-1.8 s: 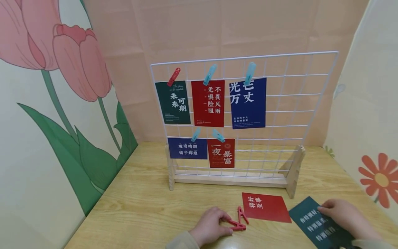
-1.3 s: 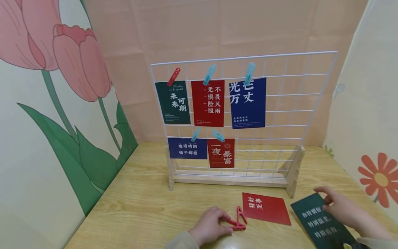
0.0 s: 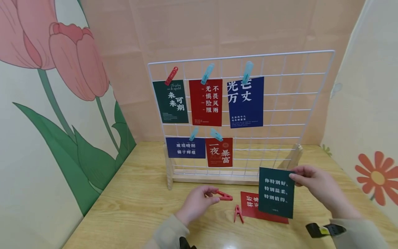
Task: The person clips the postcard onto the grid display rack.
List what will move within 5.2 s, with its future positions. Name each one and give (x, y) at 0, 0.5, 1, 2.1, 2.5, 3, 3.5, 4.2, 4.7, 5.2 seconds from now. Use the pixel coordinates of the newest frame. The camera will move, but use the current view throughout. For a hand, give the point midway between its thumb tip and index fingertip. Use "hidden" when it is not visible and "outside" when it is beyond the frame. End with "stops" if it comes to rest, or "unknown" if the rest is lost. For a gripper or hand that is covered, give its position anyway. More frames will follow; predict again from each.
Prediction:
dark green postcard with three lines of text: (276, 193) (265, 183) (256, 169) (248, 156) stops
red clothespin: (225, 196) (223, 184) (226, 168) (238, 138) (240, 136) (242, 136) stops
left hand: (227, 195) (226, 182) (228, 167) (243, 137) (245, 134) (246, 133) (247, 135) (247, 136) (248, 137) (244, 140)
right hand: (297, 173) (285, 165) (277, 155) (270, 141) (269, 140) (269, 140) (269, 140) (269, 140) (270, 140) (274, 146)

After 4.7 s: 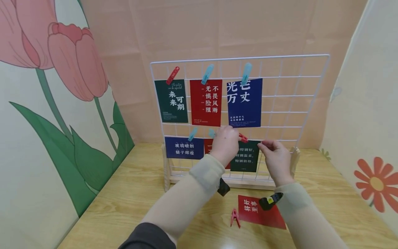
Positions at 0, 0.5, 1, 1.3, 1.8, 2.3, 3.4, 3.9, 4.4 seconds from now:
red clothespin: (235, 218) (235, 218) (235, 218) (235, 218) (235, 218) (236, 216) (229, 210) (225, 209) (224, 209)
left hand: (246, 138) (242, 140) (226, 165) (221, 181) (226, 200) (239, 211) (236, 214) (231, 212) (229, 213)
right hand: (268, 142) (272, 147) (275, 166) (277, 178) (279, 196) (274, 196) (253, 198) (251, 199) (252, 202)

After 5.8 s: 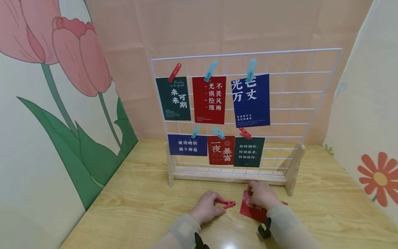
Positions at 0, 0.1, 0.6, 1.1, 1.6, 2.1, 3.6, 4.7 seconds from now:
red postcard with four white characters: (263, 208) (263, 208) (262, 215) (264, 211) (266, 204) (268, 196) (277, 169) (280, 160)
red clothespin: (228, 204) (228, 204) (228, 204) (228, 204) (228, 203) (231, 191) (258, 158) (262, 151)
left hand: (232, 208) (232, 208) (232, 208) (233, 208) (233, 207) (236, 192) (261, 158) (268, 150)
right hand: (254, 197) (255, 198) (262, 192) (269, 187) (277, 180) (283, 175) (299, 155) (304, 146)

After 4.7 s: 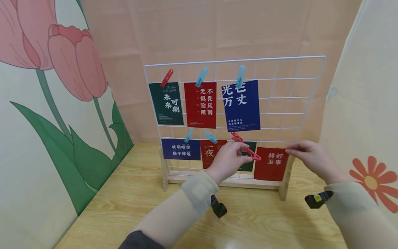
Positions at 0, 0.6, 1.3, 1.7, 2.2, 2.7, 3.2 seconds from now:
red clothespin: (252, 155) (257, 150) (270, 140) (272, 140) (273, 140) hidden hidden
left hand: (259, 154) (265, 149) (276, 141) (278, 141) (279, 140) (278, 137) (282, 137)

